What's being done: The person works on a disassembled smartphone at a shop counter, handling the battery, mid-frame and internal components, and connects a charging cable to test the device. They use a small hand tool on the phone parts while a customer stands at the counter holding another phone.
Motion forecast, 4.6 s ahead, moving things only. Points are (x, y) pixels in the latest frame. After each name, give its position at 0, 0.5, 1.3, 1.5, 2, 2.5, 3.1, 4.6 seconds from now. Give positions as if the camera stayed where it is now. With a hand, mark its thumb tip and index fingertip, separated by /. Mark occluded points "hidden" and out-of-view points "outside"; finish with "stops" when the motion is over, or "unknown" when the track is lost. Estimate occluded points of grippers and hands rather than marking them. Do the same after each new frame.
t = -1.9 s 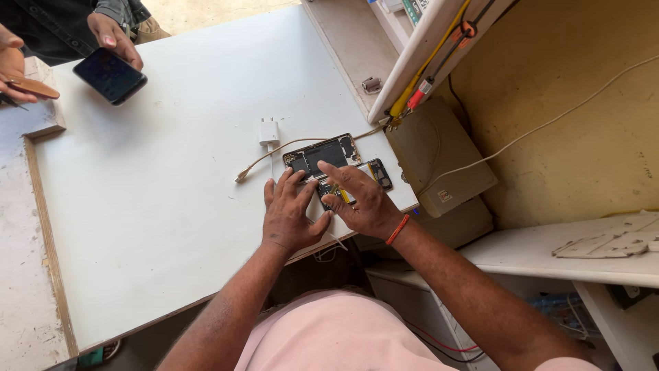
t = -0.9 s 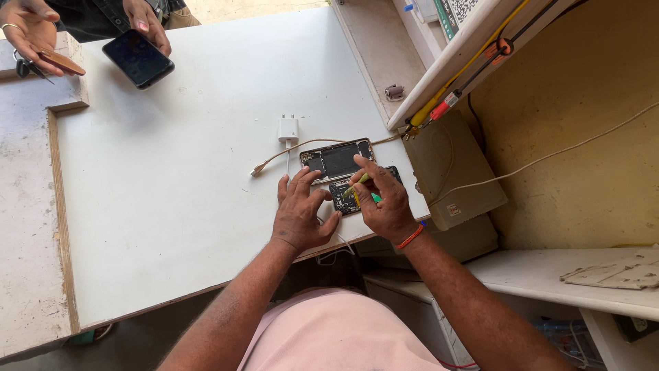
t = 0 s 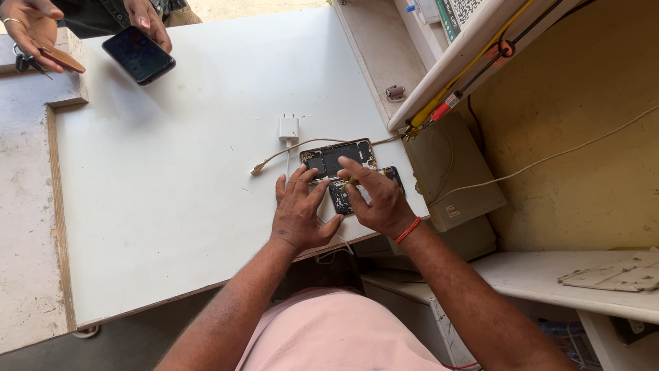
yellow-green precision screwdriver: (350, 181) (340, 178) (339, 179) (339, 181) (337, 181) stops
left hand: (338, 218)/(325, 179) (340, 219)/(326, 180) (340, 219)/(327, 185) (340, 218)/(327, 184) (340, 220)/(327, 185) (339, 221)/(327, 186) (339, 220)/(327, 186) (336, 221)/(333, 192)
right hand: (347, 186)/(344, 157) (346, 185)/(335, 154) (346, 181)/(336, 162) (343, 176)/(358, 175) (346, 185)/(336, 175) (340, 188)/(340, 173) (341, 187)/(339, 173) (342, 191)/(334, 171)

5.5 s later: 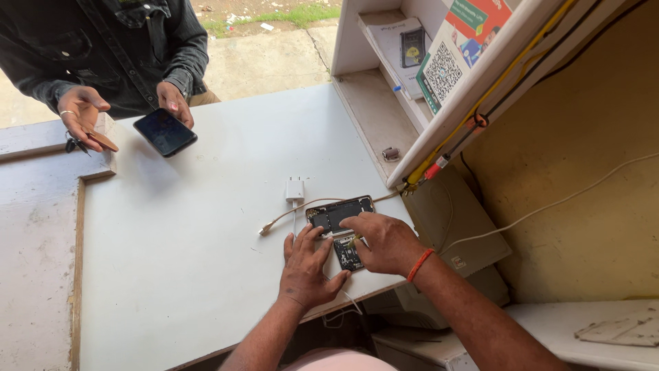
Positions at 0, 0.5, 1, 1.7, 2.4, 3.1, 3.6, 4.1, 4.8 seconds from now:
right hand: (357, 241)/(346, 224) (354, 224)/(352, 215) (352, 227)/(349, 219) (349, 236)/(336, 229) (343, 242)/(334, 235) (348, 237)/(339, 230) (341, 233)/(343, 228) (344, 231)/(344, 225) (349, 235)/(336, 228)

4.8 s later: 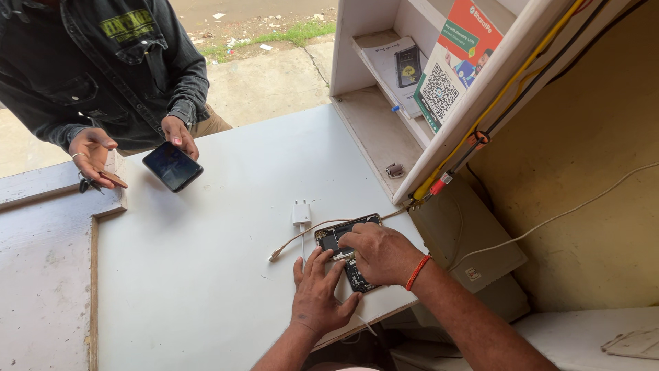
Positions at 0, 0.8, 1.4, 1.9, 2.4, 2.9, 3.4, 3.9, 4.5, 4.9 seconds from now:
yellow-green precision screwdriver: (347, 256) (348, 256) (353, 254) (356, 251) (354, 252) (363, 251) (375, 259) (377, 260) stops
right hand: (360, 252)/(347, 245) (357, 257)/(346, 248) (362, 251)/(350, 240) (368, 249)/(359, 241) (358, 249)/(357, 240) (374, 248)/(368, 242) (383, 256)/(380, 251) stops

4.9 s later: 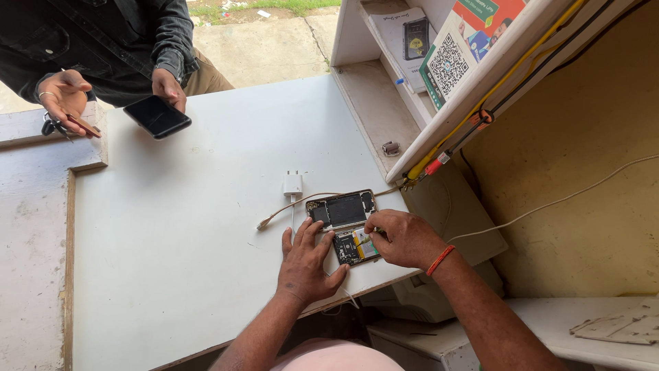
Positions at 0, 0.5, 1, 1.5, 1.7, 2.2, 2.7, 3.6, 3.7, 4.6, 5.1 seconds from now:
yellow-green precision screwdriver: (369, 237) (368, 237) (366, 238) (360, 241) (359, 241) (359, 241) (359, 242) (360, 239) (359, 236) (353, 236) (357, 232)
right hand: (373, 236)/(371, 230) (373, 235)/(371, 231) (371, 234)/(370, 229) (361, 233)/(371, 235) (358, 235)/(364, 235) (363, 242)/(355, 228) (359, 234)/(358, 222) (363, 240)/(351, 224) (357, 237)/(355, 223) (356, 236)/(351, 222) (357, 239)/(347, 223)

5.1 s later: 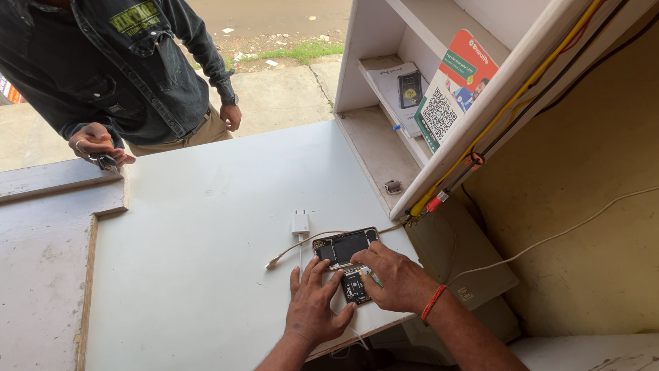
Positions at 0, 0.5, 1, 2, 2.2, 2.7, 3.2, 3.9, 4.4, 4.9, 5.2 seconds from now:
yellow-green precision screwdriver: (367, 270) (368, 265) (373, 271) (379, 265) (365, 275) (349, 304) (331, 308) stops
left hand: (351, 308)/(338, 273) (352, 308)/(337, 272) (352, 308)/(337, 272) (351, 306)/(336, 271) (349, 301)/(332, 272) (315, 288)/(317, 267) (327, 297)/(322, 275) (353, 308)/(337, 272) (354, 308)/(337, 273) (352, 309)/(334, 270) (343, 308)/(331, 268)
right hand: (367, 276)/(356, 261) (370, 267)/(368, 244) (377, 271)/(379, 246) (380, 265)/(386, 252) (368, 275)/(373, 269) (349, 306)/(355, 303) (358, 302)/(354, 292) (369, 300)/(366, 290) (363, 295)/(366, 295) (364, 294)/(365, 289) (366, 293)/(367, 289)

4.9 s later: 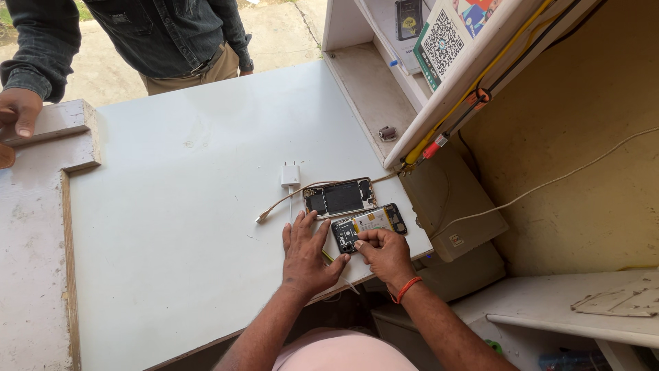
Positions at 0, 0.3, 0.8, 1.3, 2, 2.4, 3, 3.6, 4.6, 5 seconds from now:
black motherboard cover plate: (344, 236) (345, 237) (340, 237) (321, 242) stops
metal tweezers: hidden hidden hidden hidden hidden hidden hidden (384, 257) (352, 216) (381, 216)
left hand: (345, 258)/(326, 222) (336, 258)/(324, 220) (322, 263)/(312, 223) (320, 263)/(311, 226) (319, 265)/(309, 227) (318, 263)/(308, 225) (315, 263)/(309, 225) (316, 265)/(309, 225) (320, 263)/(314, 226) (324, 258)/(313, 225)
right hand: (356, 244)/(358, 239) (358, 243)/(359, 239) (351, 243)/(351, 239) (332, 247)/(332, 244) (338, 255)/(331, 246) (344, 259)/(334, 250) (396, 236)/(396, 234) (376, 257)/(375, 250) (353, 207)/(353, 207) (376, 220)/(373, 211)

